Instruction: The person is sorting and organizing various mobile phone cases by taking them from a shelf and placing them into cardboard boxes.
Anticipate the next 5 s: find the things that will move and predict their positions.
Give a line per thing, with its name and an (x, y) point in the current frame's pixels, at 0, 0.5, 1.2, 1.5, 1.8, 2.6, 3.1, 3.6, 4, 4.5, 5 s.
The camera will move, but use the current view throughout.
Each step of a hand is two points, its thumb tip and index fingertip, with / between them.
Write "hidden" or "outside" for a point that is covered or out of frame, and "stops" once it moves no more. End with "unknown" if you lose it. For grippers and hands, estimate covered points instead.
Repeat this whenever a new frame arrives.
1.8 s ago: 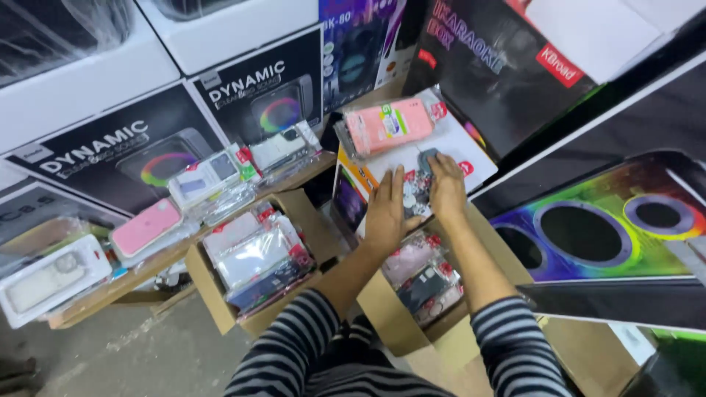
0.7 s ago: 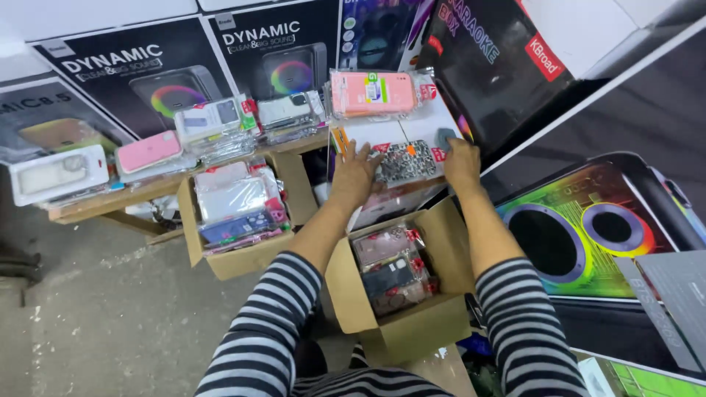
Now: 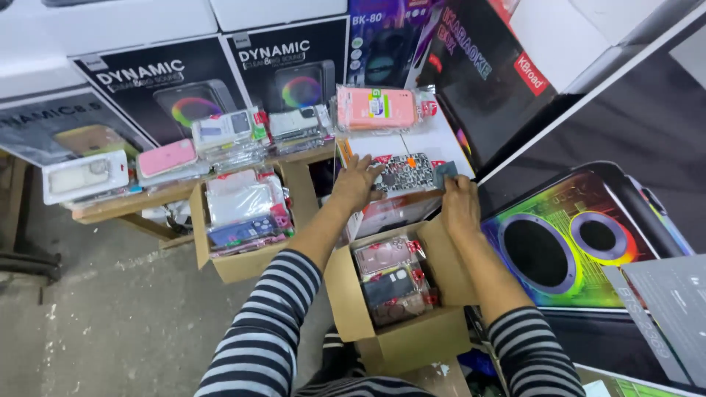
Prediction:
blue-gray cloth: (446, 173) (473, 153) (389, 147) (401, 142) (430, 149) (440, 172) (440, 172) (440, 172) (430, 144) (431, 143) (397, 141)
black-and-white patterned phone case: (404, 173) (403, 163) (371, 180) (379, 178) (383, 181) (404, 253) (397, 275) (380, 279) stops
pink phone case with green label: (377, 107) (377, 107) (377, 107) (377, 107) (377, 107) (377, 107) (377, 107) (377, 107) (367, 100) (372, 103) (376, 163)
left hand: (381, 198)/(382, 168) (375, 172)/(378, 161) (349, 171)/(351, 160) (349, 170)/(352, 159) (348, 171)/(347, 157) (382, 287)/(382, 276) (367, 299)/(361, 281) (350, 252)/(355, 239) (344, 127)/(347, 104) (356, 112)/(354, 102) (367, 183)/(364, 169)
right hand: (447, 192)/(444, 180) (473, 172)/(473, 161) (388, 163)/(380, 148) (406, 158)/(398, 143) (429, 164)/(425, 152) (435, 251)/(441, 237) (434, 275)/(439, 264) (436, 244)/(434, 229) (426, 160)/(432, 139) (435, 157)/(428, 145) (405, 159)/(401, 138)

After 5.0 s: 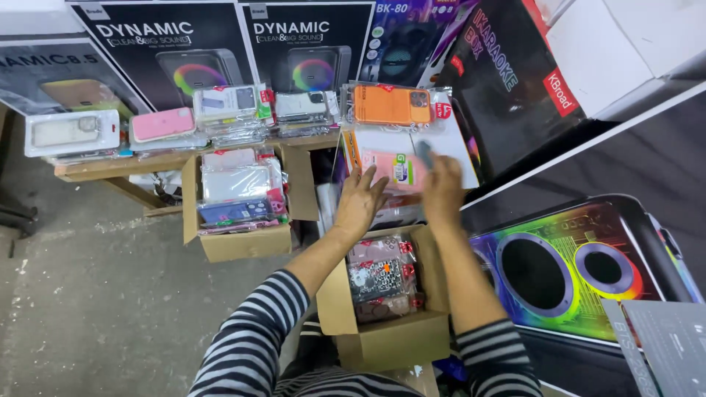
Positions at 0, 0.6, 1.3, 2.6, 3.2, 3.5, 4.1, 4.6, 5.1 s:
blue-gray cloth: (425, 153) (381, 160) (448, 179) (447, 182) (387, 164) (460, 171) (437, 157) (414, 155) (442, 178)
pink phone case with green label: (395, 170) (408, 181) (400, 178) (401, 180) (404, 185) (406, 189) (400, 175) (387, 182) (397, 184)
left hand: (388, 194)/(387, 179) (380, 198)/(383, 190) (385, 192)/(379, 191) (382, 135)/(379, 78) (384, 216)/(386, 188) (385, 221)/(390, 195) (382, 166)/(372, 150) (367, 182)/(372, 167) (364, 184)/(370, 170)
right hand: (430, 174)/(430, 152) (391, 175)/(378, 159) (447, 197)/(443, 179) (444, 197)/(445, 181) (392, 184)/(386, 167) (463, 184)/(457, 171) (443, 178)/(442, 159) (414, 170)/(409, 157) (448, 197)/(436, 182)

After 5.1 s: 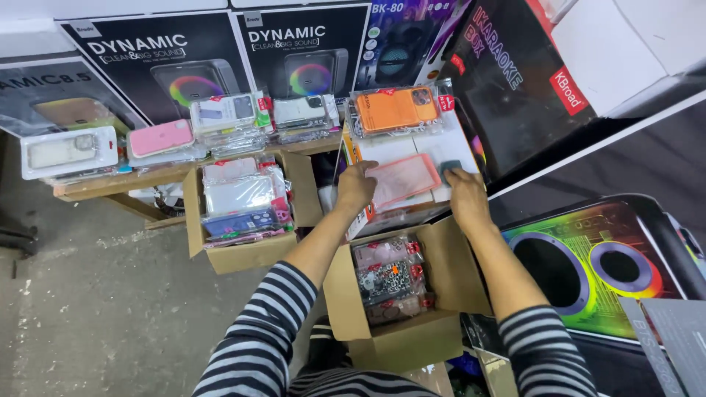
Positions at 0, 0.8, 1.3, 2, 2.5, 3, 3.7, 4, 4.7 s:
blue-gray cloth: (450, 170) (474, 192) (474, 192) (474, 192) (463, 149) (453, 139) (402, 147) (415, 145) (454, 155)
pink phone case with green label: (403, 179) (424, 227) (409, 291) (386, 308) stops
orange phone case: (396, 108) (396, 108) (396, 108) (396, 108) (396, 108) (401, 89) (414, 156) (400, 163) (413, 167)
left hand: (371, 181)/(375, 166) (407, 273)/(418, 267) (376, 307)/(372, 292) (372, 301)/(374, 288) (378, 143)/(377, 128) (381, 120)/(379, 72) (397, 193)/(388, 133) (399, 197)/(386, 139) (401, 201)/(400, 173)
right hand: (456, 188)/(444, 174) (463, 233)/(468, 211) (444, 298)/(450, 285) (448, 292)/(451, 275) (457, 175)/(459, 155) (448, 161)/(452, 154) (404, 172)/(403, 152) (414, 159)/(408, 146) (455, 170)/(448, 156)

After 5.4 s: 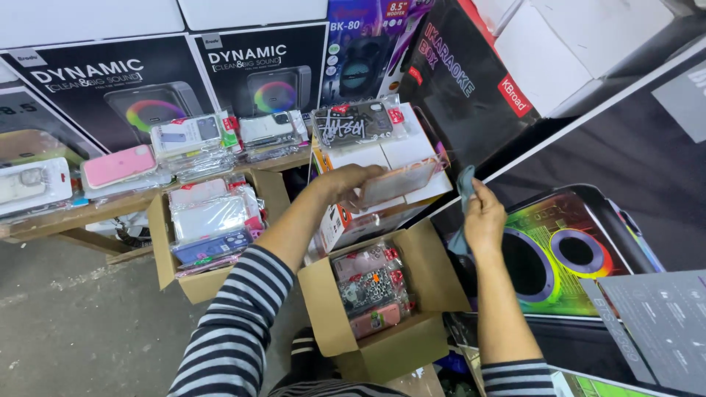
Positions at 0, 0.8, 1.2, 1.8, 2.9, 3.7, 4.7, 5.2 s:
blue-gray cloth: (466, 190) (365, 176) (415, 159) (444, 174) (439, 182) (439, 182) (424, 154) (376, 171)
orange phone case: (397, 182) (392, 186) (381, 186) (381, 191) (390, 292) (362, 266) stops
black phone case with white lettering: (355, 125) (355, 125) (355, 125) (355, 125) (355, 125) (355, 125) (366, 121) (393, 176)
left hand: (386, 171)/(380, 184) (356, 190)/(354, 176) (353, 185)/(353, 174) (353, 196)/(347, 183) (355, 307)/(346, 295) (360, 255)/(364, 233) (356, 146)/(356, 92) (376, 202)/(367, 152)
right hand: (474, 202)/(470, 184) (368, 196)/(357, 178) (418, 169)/(412, 155) (445, 185)/(444, 180) (433, 290)/(443, 270) (422, 233)/(419, 219) (427, 169)/(422, 155) (372, 191)/(359, 182)

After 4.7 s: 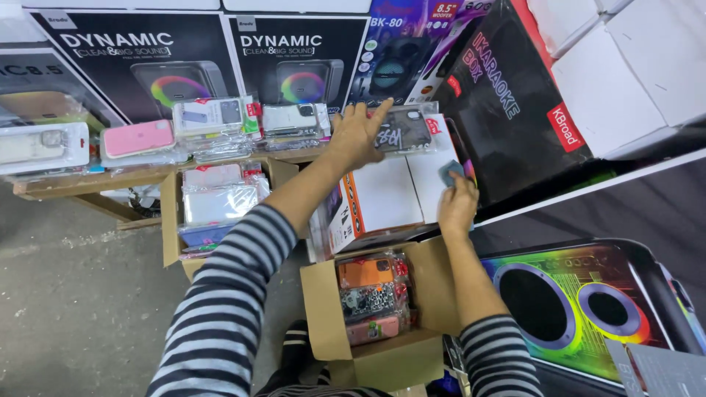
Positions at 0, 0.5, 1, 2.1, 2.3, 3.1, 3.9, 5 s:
blue-gray cloth: (451, 173) (399, 188) (397, 191) (472, 231) (470, 211) (434, 183) (455, 183) (470, 197)
black phone case with white lettering: (395, 131) (416, 196) (411, 201) (419, 203) (407, 198) (393, 199) (385, 220) (392, 317)
left hand: (381, 157)/(389, 100) (394, 221)/(393, 167) (394, 231)/(390, 174) (393, 227)/(397, 208) (389, 189)/(385, 181) (371, 195)/(364, 182) (360, 224)/(357, 206) (355, 322)/(352, 303)
right hand: (451, 189)/(449, 174) (391, 208)/(379, 197) (397, 207)/(388, 198) (487, 240)/(477, 224) (484, 226)/(478, 208) (438, 204)/(431, 191) (462, 195)/(457, 199) (432, 324)/(439, 303)

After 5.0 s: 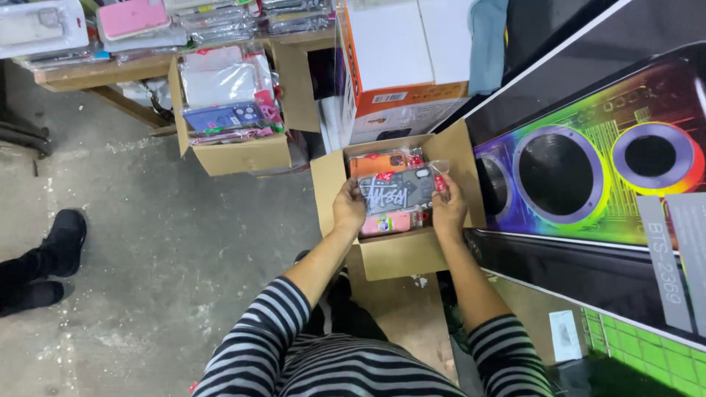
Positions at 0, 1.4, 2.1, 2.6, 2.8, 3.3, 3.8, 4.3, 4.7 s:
blue-gray cloth: (487, 46) outside (393, 20) (392, 31) (412, 21) (459, 48) (469, 95) (378, 21) (428, 9)
black phone case with white lettering: (397, 192) (363, 163) stops
gray phone case with red tag: hidden outside (404, 26) (409, 37) (400, 46) (408, 47) (402, 43) (407, 44) (391, 47)
left hand: (359, 195)/(358, 179) outside (386, 60)/outside (380, 68)/outside (389, 75)/(395, 17) (394, 74)/(399, 48) (369, 79)/(388, 45) (373, 47)/(374, 25) (366, 47)/(371, 31)
right hand: (436, 195)/(445, 174) (461, 23)/outside (394, 42)/(388, 27) (383, 55)/(368, 38) (414, 37)/(408, 21) (456, 70)/(453, 51) (478, 108)/(471, 91) (377, 56)/(372, 21) (425, 29)/(417, 9)

